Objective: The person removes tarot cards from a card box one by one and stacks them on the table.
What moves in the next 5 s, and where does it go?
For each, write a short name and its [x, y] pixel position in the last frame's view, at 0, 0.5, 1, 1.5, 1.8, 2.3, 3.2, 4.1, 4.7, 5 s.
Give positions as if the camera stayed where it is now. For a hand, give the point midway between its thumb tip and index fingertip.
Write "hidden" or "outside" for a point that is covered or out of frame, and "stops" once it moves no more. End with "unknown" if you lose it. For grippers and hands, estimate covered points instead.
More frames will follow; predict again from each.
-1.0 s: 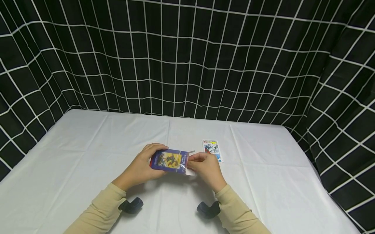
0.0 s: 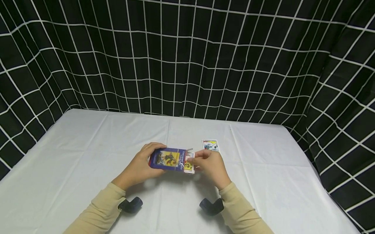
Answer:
red and yellow tarot card: [189, 164] [192, 160] [199, 158] [205, 152] [210, 143] [214, 139] [212, 146] [211, 150] stops
right hand: [199, 155] [209, 149] [219, 147] [226, 145] [231, 141] [230, 143] [224, 151] [224, 155] [226, 155] [225, 149]

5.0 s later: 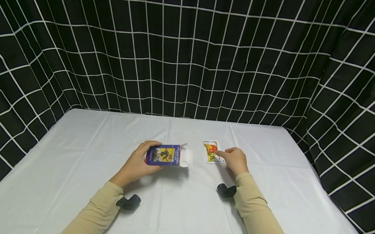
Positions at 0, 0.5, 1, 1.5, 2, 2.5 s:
purple tarot card box: [163, 155] [164, 156] [164, 156] [164, 155] [159, 146] [147, 141]
left hand: [173, 152] [173, 153] [174, 153] [173, 152] [168, 145] [157, 143]
right hand: [226, 150] [218, 152] [219, 152] [229, 149] [235, 150] [233, 149]

